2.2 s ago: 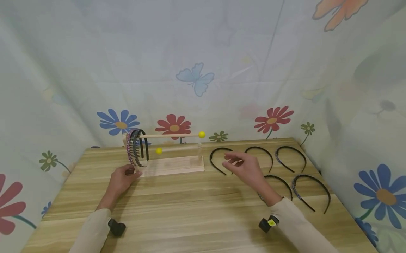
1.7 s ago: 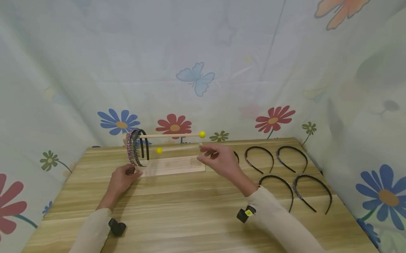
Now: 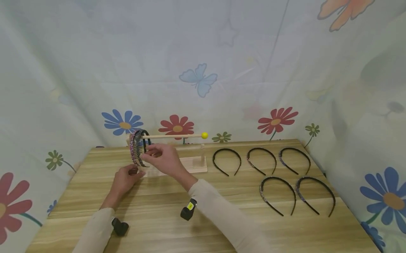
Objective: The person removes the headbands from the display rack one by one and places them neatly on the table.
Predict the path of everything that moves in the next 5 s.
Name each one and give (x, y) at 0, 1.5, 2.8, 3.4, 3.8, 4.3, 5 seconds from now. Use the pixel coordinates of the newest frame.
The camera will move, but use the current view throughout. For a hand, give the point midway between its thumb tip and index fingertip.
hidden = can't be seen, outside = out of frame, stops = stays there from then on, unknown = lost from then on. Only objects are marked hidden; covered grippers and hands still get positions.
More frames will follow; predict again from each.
black toothed headband: (143, 145) (144, 144) (162, 138) (170, 132) (179, 128) (189, 124) (202, 123)
right hand: (141, 152) (139, 152) (157, 144) (165, 139) (173, 135) (183, 130) (193, 130)

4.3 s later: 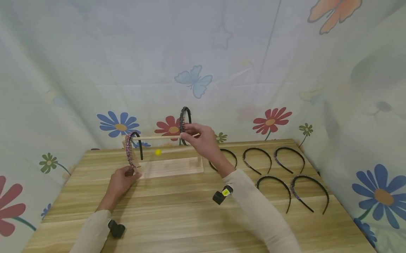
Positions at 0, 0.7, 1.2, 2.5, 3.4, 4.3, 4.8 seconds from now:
black toothed headband: (185, 125) (197, 124) (203, 128) (215, 149) (221, 166) (230, 179) (231, 185)
right hand: (179, 131) (189, 130) (194, 132) (203, 148) (208, 167) (211, 176) (212, 181)

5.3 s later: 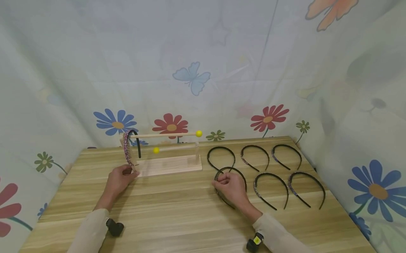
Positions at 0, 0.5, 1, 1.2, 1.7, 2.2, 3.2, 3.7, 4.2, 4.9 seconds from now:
right hand: (211, 181) (211, 183) (211, 185) (211, 184) (212, 180) (203, 165) (155, 150) (135, 151) (127, 154) (125, 153)

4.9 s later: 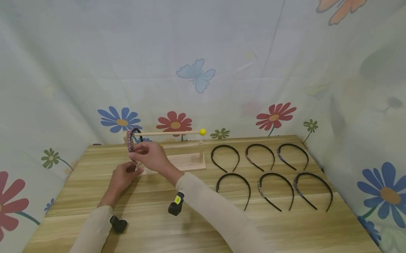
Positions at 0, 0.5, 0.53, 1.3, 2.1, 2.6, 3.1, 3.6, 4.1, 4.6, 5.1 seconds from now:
pink beaded headband: (135, 144) (140, 140) (140, 139) (158, 134) (172, 128) (181, 124) (192, 120) (200, 120) (204, 125) (204, 133) (202, 149)
right hand: (129, 151) (134, 147) (134, 146) (152, 141) (166, 135) (176, 130) (186, 126) (193, 127) (193, 131) (191, 138) (189, 151)

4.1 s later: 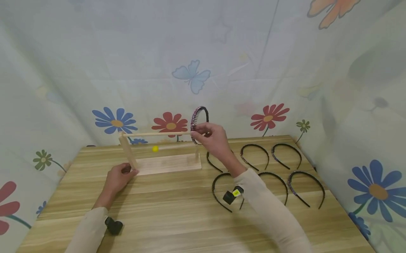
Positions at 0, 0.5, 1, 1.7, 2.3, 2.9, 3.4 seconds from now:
pink beaded headband: (200, 125) (199, 133) (198, 149) (195, 164) (193, 177) (192, 184) (192, 189)
right hand: (189, 131) (187, 139) (185, 151) (179, 164) (176, 173) (175, 179) (174, 182)

